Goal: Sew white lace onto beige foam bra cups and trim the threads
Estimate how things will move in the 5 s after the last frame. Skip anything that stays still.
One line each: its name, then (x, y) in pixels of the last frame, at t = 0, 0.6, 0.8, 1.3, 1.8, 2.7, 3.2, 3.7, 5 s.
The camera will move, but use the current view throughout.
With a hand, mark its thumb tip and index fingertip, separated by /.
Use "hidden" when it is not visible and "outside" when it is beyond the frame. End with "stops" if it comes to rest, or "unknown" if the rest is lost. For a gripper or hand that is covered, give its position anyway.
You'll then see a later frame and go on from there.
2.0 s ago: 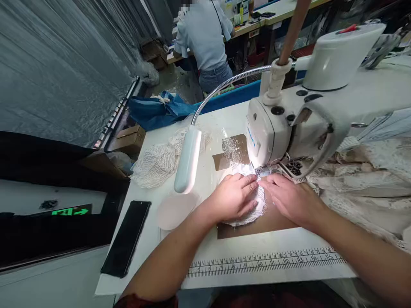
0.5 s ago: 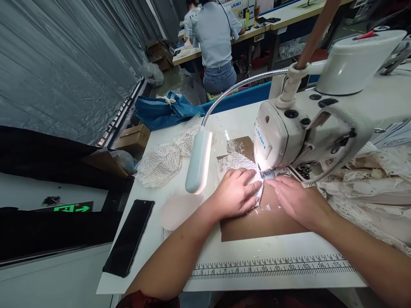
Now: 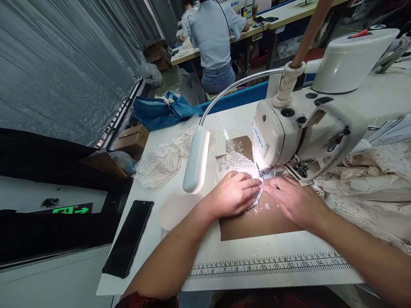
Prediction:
beige foam bra cup with white lace: (240, 178) (239, 178) (240, 179) (242, 178) (242, 176) (241, 173) (234, 164) (215, 164) (215, 164)
beige foam bra cup with white lace: (179, 210) (179, 210) (179, 210) (179, 210) (179, 210) (179, 210) (179, 210) hidden (260, 220)
left hand: (258, 200)/(262, 190) (257, 199)/(261, 188) (259, 200)/(262, 184) (261, 192)/(258, 175) (258, 187)/(254, 192) (262, 190)/(260, 180) (247, 174)/(246, 163) (197, 186)/(187, 180) (251, 184)/(256, 178)
right hand: (279, 194)/(262, 188) (278, 193)/(262, 186) (278, 189)/(263, 182) (279, 188)/(264, 180) (277, 198)/(262, 196) (279, 190)/(264, 182) (277, 191)/(264, 184) unknown

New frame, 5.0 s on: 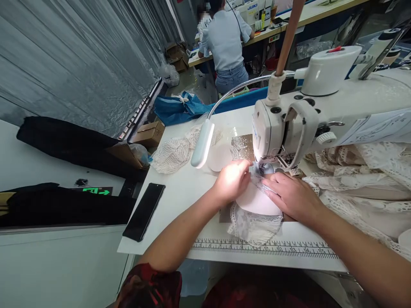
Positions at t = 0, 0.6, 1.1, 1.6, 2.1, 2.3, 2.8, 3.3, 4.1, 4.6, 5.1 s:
beige foam bra cup with white lace: (256, 208) (250, 203) (246, 194) (246, 197) (246, 196) (245, 195) (245, 195) (245, 191) (243, 189) (243, 187) (244, 181)
left hand: (250, 175)/(255, 171) (258, 189)/(260, 173) (255, 187)/(259, 180) (259, 194)/(261, 176) (259, 192)/(263, 174) (259, 192)/(263, 175) (258, 192)/(263, 178) (258, 193)/(261, 182) (255, 187)/(259, 177) (254, 185)/(262, 176) (254, 181)/(260, 173)
right hand: (268, 188)/(264, 183) (268, 185)/(265, 177) (277, 180)/(268, 176) (275, 184)/(262, 177) (273, 182)/(265, 178) (273, 179)/(263, 176) (270, 180)/(262, 177) (278, 182)/(264, 176) (274, 185)/(261, 179) stops

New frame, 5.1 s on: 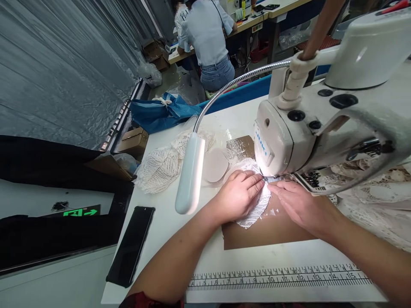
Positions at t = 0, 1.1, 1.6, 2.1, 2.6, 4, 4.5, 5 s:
beige foam bra cup with white lace: (247, 193) (244, 185) (245, 181) stops
left hand: (261, 195)/(266, 183) (261, 202)/(265, 190) (269, 206)/(264, 179) (267, 207)/(261, 199) (266, 201)/(257, 203) (266, 204)/(267, 191) (261, 201)/(256, 204) (260, 205)/(260, 203)
right hand: (281, 195)/(266, 187) (284, 197)/(267, 192) (284, 195)/(268, 184) (285, 207)/(269, 203) (284, 210)/(269, 208) (286, 208)/(271, 207) (288, 206)/(275, 204) (287, 211)/(272, 211)

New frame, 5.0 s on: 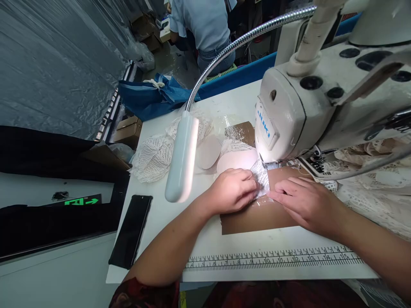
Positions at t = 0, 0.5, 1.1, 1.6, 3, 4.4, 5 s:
beige foam bra cup with white lace: (241, 168) (241, 168) (242, 167) (240, 160) (237, 182) (237, 164) (255, 223)
left hand: (258, 192)/(258, 190) (260, 196)/(265, 191) (263, 188)/(266, 176) (258, 181)/(265, 172) (267, 194)/(268, 181) (262, 185)/(254, 164) (238, 228)/(251, 219)
right hand: (284, 197)/(270, 198) (286, 197)/(271, 197) (285, 194)/(272, 194) (286, 180)/(269, 172) (287, 200)/(277, 202) (285, 183)/(268, 173) (284, 258)/(259, 195)

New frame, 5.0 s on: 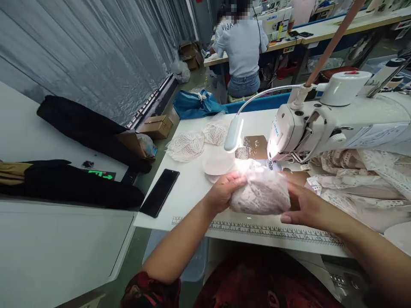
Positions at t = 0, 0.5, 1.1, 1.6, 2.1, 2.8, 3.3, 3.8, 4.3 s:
beige foam bra cup with white lace: (259, 190) (265, 197) (271, 199) (277, 198) (273, 199) stops
left hand: (250, 183)/(257, 185) (259, 207)/(256, 189) (248, 192)/(248, 192) (262, 202)/(262, 195) (271, 213)/(268, 188) (255, 191)/(259, 200) (251, 190)/(256, 202) (260, 201)/(259, 183) (258, 200)/(253, 184)
right hand: (274, 214)/(264, 179) (278, 213)/(269, 199) (288, 200)/(273, 199) (294, 193)/(286, 193) unknown

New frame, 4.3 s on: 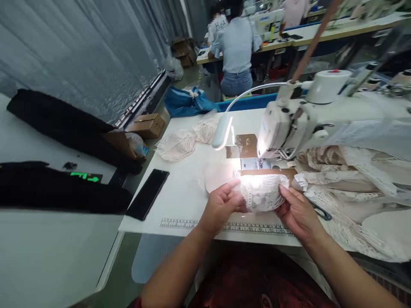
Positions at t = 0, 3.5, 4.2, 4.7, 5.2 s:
beige foam bra cup with white lace: (262, 192) (248, 195) (235, 201) (236, 211) (237, 211)
left hand: (247, 195)/(243, 180) (264, 205)/(258, 192) (241, 178)/(234, 186) (247, 191)/(247, 200) (246, 192)/(249, 198)

